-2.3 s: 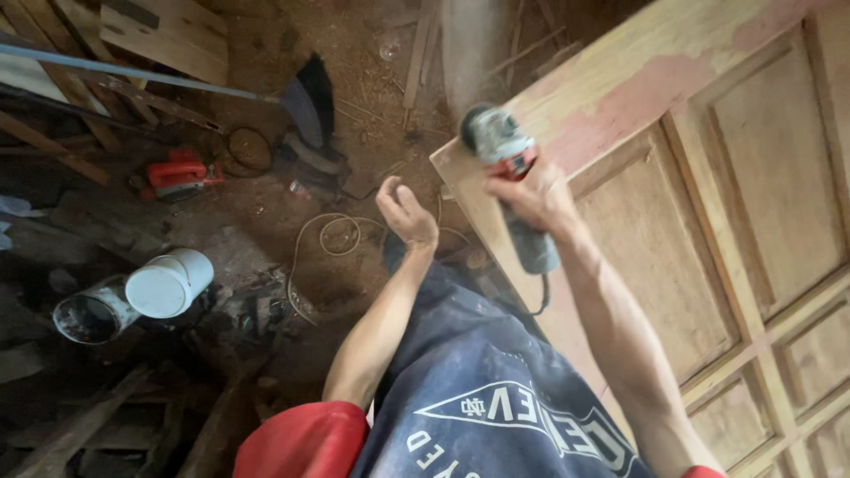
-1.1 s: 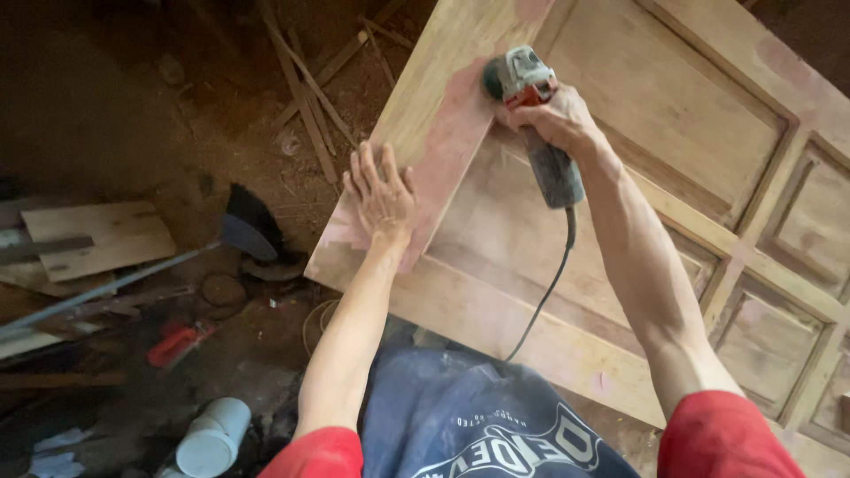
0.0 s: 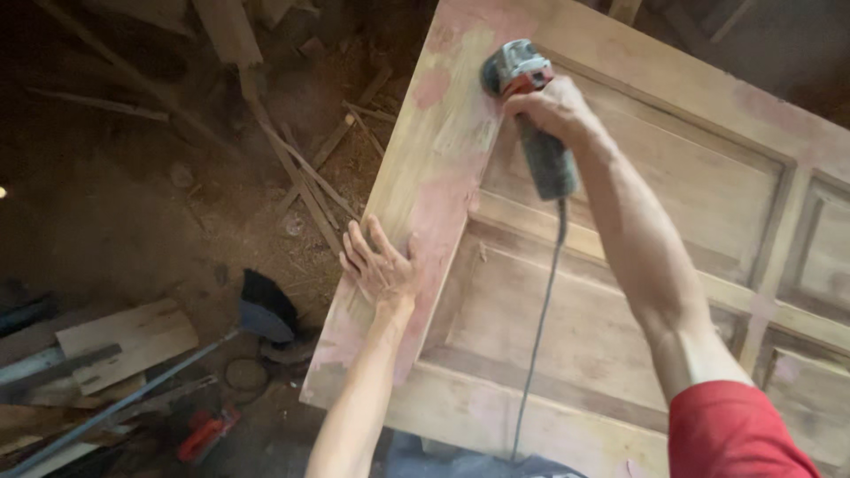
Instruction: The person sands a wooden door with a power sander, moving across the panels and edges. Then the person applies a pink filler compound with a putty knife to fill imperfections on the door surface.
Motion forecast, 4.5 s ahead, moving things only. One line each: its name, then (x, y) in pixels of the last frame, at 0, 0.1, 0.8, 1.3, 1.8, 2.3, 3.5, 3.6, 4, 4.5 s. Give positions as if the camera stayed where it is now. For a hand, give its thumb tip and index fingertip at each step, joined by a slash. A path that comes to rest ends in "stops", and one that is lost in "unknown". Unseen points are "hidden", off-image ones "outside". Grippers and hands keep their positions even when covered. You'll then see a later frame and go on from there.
grey and red corded power sander: (535, 116) (543, 102) (495, 146) (512, 43) (477, 26) (483, 81) (505, 199) (518, 181) (511, 212) (468, 333)
left hand: (414, 237)/(367, 217) (414, 235)/(369, 216) (423, 225)/(378, 198) (426, 216)/(382, 193) (432, 214)/(389, 187) (431, 210)/(389, 187) (416, 220)/(383, 193) (415, 222)/(383, 195) (407, 228)/(379, 202) (348, 257)/(331, 234)
right hand: (506, 110)/(515, 102) (517, 92)/(529, 87) (469, 141)/(469, 130) (483, 30)/(494, 21) (448, 14)/(457, 2) (456, 77)/(454, 65) (482, 206)/(486, 184) (496, 192)/(496, 178) (487, 218)/(489, 195) (451, 349)/(463, 306)

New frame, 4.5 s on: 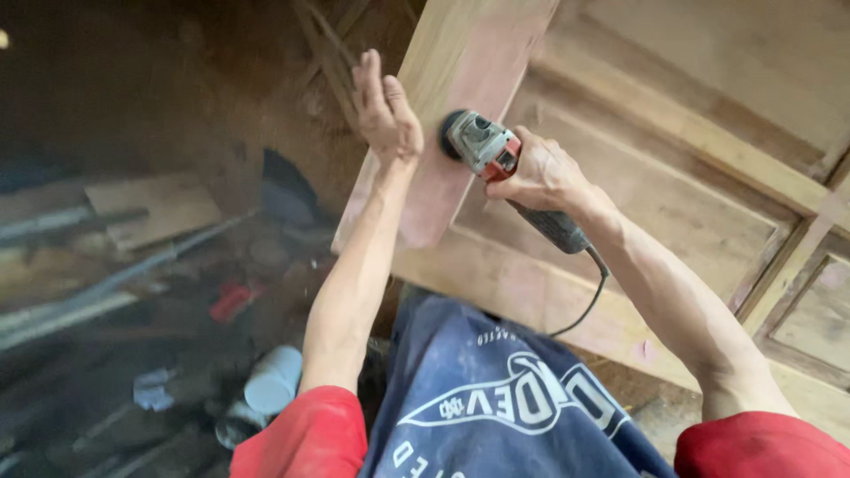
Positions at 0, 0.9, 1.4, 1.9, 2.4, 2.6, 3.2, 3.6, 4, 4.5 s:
grey and red corded power sander: (513, 178) (392, 222) (470, 257) (494, 263) (472, 297) (493, 264) (406, 231) (457, 194) (513, 91) (564, 77)
left hand: (391, 78)/(373, 50) (337, 276)/(322, 263) (348, 270)/(329, 258) (357, 274)/(337, 262) (359, 278)/(338, 267) (357, 275)/(337, 264) (352, 268)/(333, 257) (380, 224)/(362, 208) (436, 124)/(407, 91) (442, 127)/(416, 94)
right hand: (493, 190)/(510, 152) (368, 234)/(382, 200) (446, 268)/(468, 230) (472, 272)/(489, 242) (455, 311)/(467, 271) (472, 270)/(485, 238) (386, 245)/(402, 198) (432, 197)/(443, 170) (485, 93)/(489, 72) (540, 80)/(538, 63)

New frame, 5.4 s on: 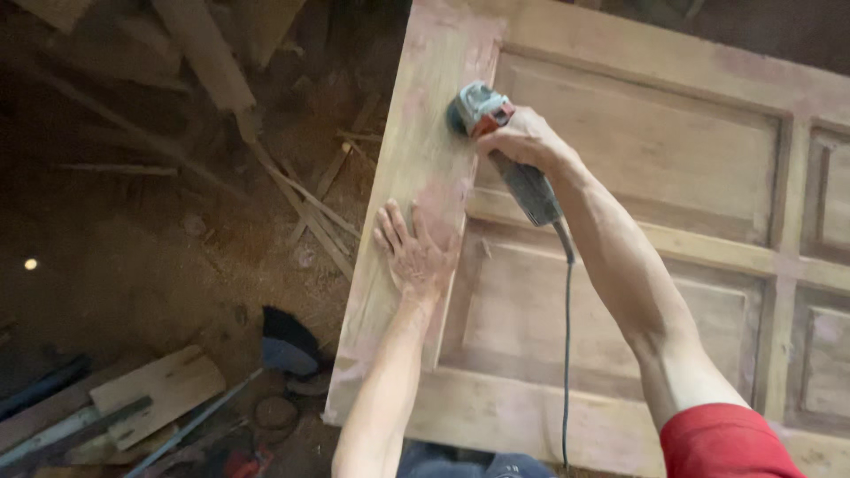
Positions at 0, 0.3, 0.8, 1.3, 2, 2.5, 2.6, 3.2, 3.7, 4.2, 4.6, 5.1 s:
grey and red corded power sander: (507, 150) (506, 76) (501, 45) (468, 51) (503, 181) (671, 443) outside outside outside outside outside outside
left hand: (456, 235)/(410, 201) (453, 233)/(409, 196) (450, 232)/(405, 197) (451, 233)/(410, 196) (442, 230)/(413, 200) (466, 264)/(436, 242) (501, 309)/(485, 281) (640, 384)/(635, 347) (638, 392)/(634, 355) (637, 387)/(639, 360) (633, 393)/(639, 367) (634, 397)/(640, 368)
right hand: (480, 149)/(480, 137) (481, 70)/(483, 61) (476, 31)/(480, 20) (442, 42)/(449, 29) (480, 181)/(490, 172) (663, 437)/(666, 402) (699, 477)/(692, 440) outside outside outside outside outside

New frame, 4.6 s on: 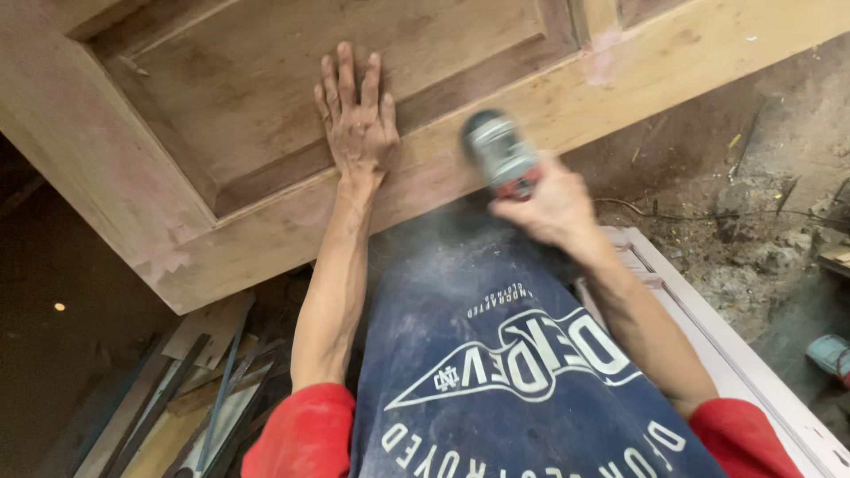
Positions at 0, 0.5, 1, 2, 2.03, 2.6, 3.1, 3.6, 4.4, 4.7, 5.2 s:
grey and red corded power sander: (527, 194) (565, 195) (549, 177) (306, 209) (292, 212) (559, 185) (805, 76) outside outside outside outside
left hand: (387, 96)/(373, 56) (389, 101)/(368, 59) (372, 104)/(357, 72) (309, 261)/(294, 255) (309, 261)/(294, 255) (363, 213)/(347, 203) (641, 40)/outside (688, 14)/outside outside outside outside
right hand: (500, 209)/(531, 163) (524, 203)/(554, 168) (523, 189)/(553, 149) (303, 234)/(305, 178) (288, 238)/(290, 182) (523, 192)/(546, 152) (786, 60)/(808, 39) outside outside outside outside

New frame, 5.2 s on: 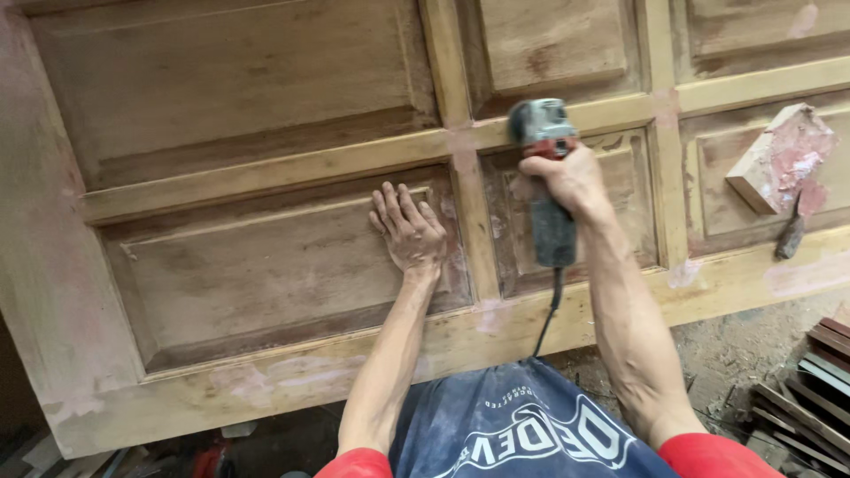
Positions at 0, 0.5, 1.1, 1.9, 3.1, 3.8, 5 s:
grey and red corded power sander: (549, 178) (470, 187) (489, 211) (531, 141) outside outside outside
left hand: (423, 204)/(398, 186) (421, 203)/(394, 183) (416, 184)/(393, 160) (406, 145)/(370, 133) (414, 150)/(380, 117) (420, 144)/(384, 110) (419, 144)/(386, 112)
right hand: (523, 166)/(536, 156) (445, 185)/(469, 154) (465, 204)/(476, 181) (511, 121)/(504, 112) outside outside outside

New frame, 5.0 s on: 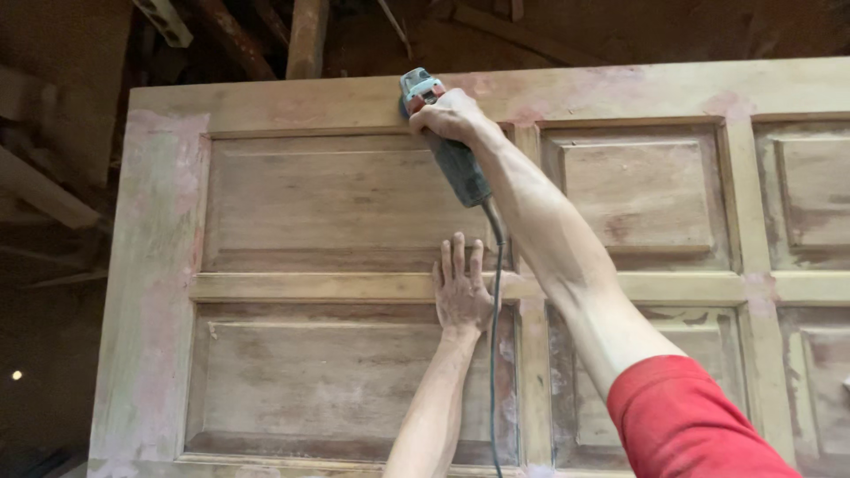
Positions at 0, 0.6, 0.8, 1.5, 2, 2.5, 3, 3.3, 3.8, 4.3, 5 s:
grey and red corded power sander: (442, 135) (624, 147) (591, 144) (726, 136) (831, 137) (840, 154) (798, 207) (748, 221) outside outside outside
left hand: (501, 273)/(476, 241) (502, 274)/(477, 239) (505, 275)/(481, 239) (507, 270)/(484, 236) (645, 285)/(618, 245) (649, 290)/(622, 250) (649, 287)/(622, 246) (633, 288)/(610, 251) (625, 277)/(599, 242) outside/(807, 445) outside/(830, 471)
right hand: (417, 127)/(423, 121) (598, 133)/(606, 126) (563, 136)/(566, 127) (701, 117)/(709, 108) (807, 114)/(811, 105) (808, 136)/(822, 122) (773, 198)/(774, 185) (730, 203)/(739, 197) outside outside outside

